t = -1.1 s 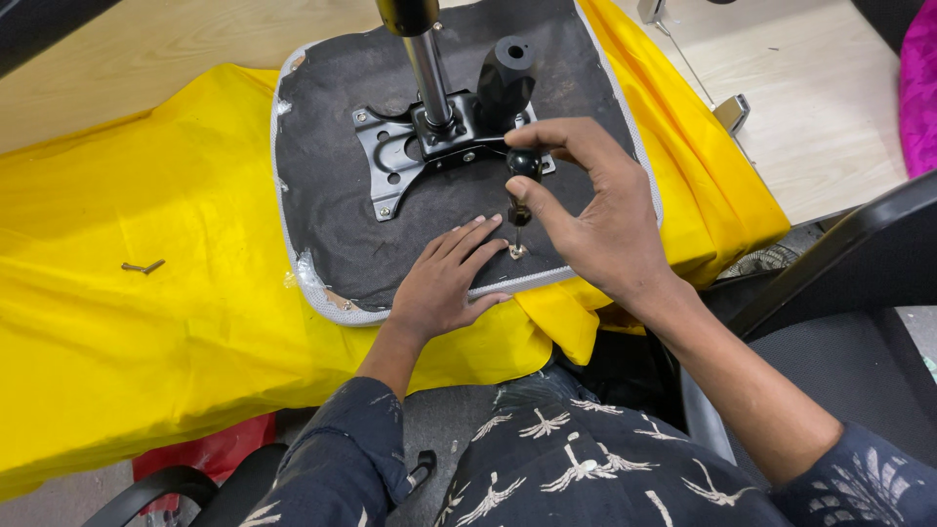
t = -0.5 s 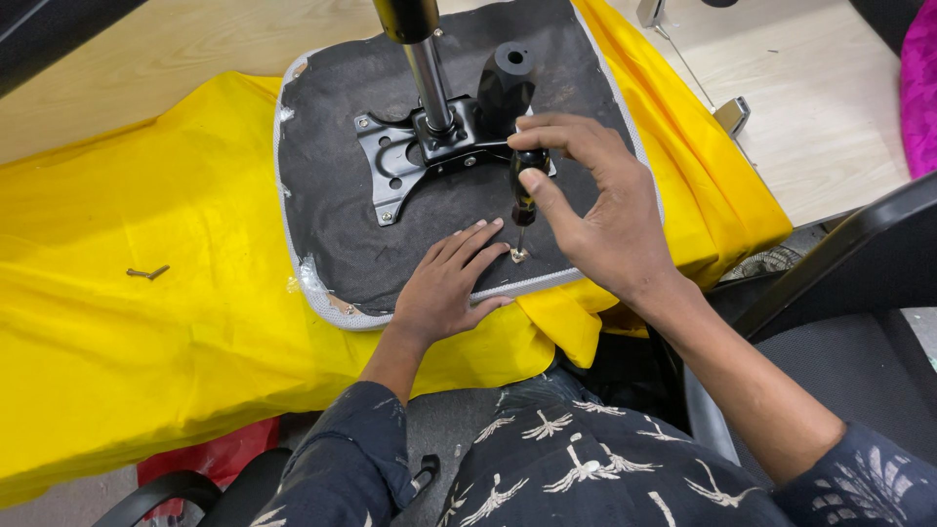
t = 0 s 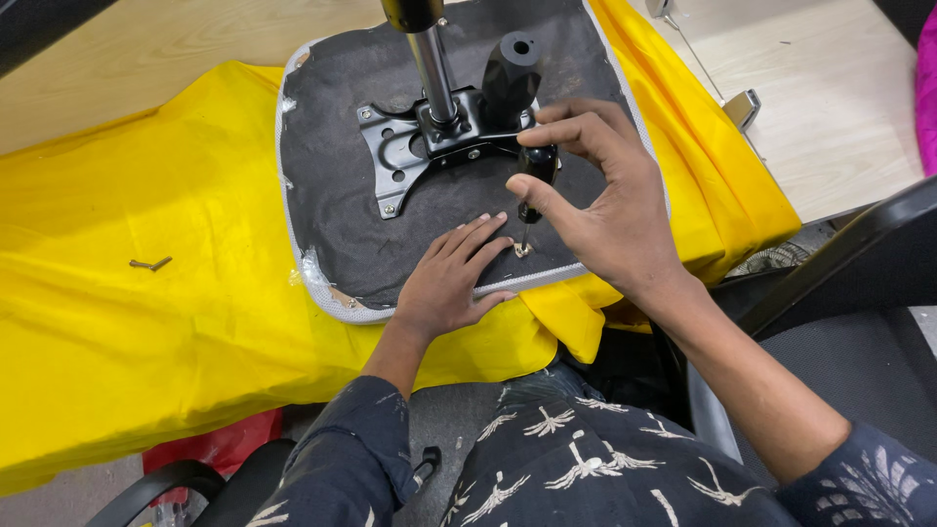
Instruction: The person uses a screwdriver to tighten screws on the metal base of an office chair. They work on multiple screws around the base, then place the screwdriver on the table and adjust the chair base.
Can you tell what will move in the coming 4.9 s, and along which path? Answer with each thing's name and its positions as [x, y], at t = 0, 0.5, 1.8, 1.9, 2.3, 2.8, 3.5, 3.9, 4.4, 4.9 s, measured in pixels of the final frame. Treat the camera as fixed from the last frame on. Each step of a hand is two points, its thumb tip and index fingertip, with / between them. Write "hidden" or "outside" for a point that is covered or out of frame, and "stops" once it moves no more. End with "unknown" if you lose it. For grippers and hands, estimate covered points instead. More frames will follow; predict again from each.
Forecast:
black-handled screwdriver: [531, 192] [527, 193] [536, 198] [534, 187] [530, 188] [538, 190] [541, 195] [541, 188] [624, 153] [578, 175]
right hand: [520, 180]/[528, 141] [514, 182]/[527, 141] [521, 178]/[530, 141] [530, 170]/[531, 131] [532, 178]/[530, 133] [546, 177]/[541, 130] [545, 182]/[533, 139] [539, 187]/[532, 141] [658, 150]/[686, 133] [616, 202]/[633, 184]

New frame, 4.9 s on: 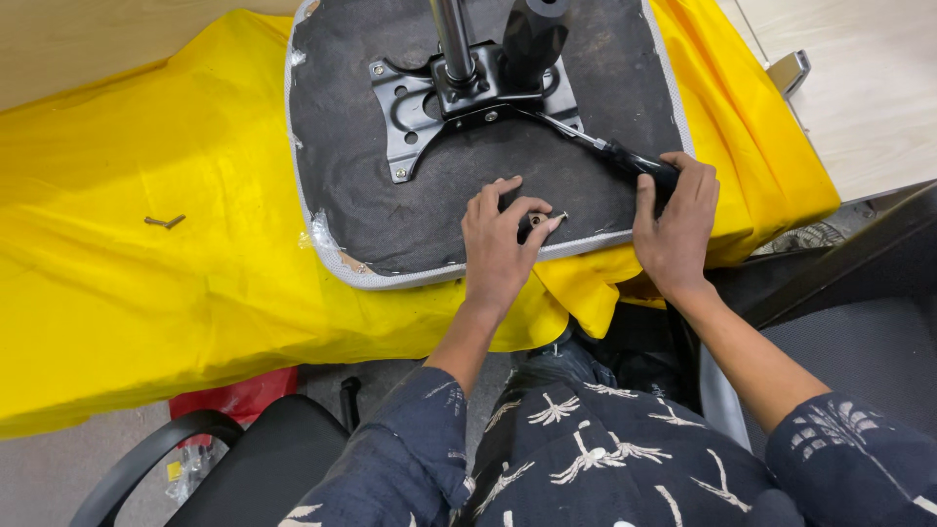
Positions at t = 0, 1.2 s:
small silver screw: [558, 218] [469, 202]
left hand: [554, 225]/[544, 213] [466, 190]/[476, 225]
right hand: [647, 180]/[667, 161] [634, 196]/[656, 173]

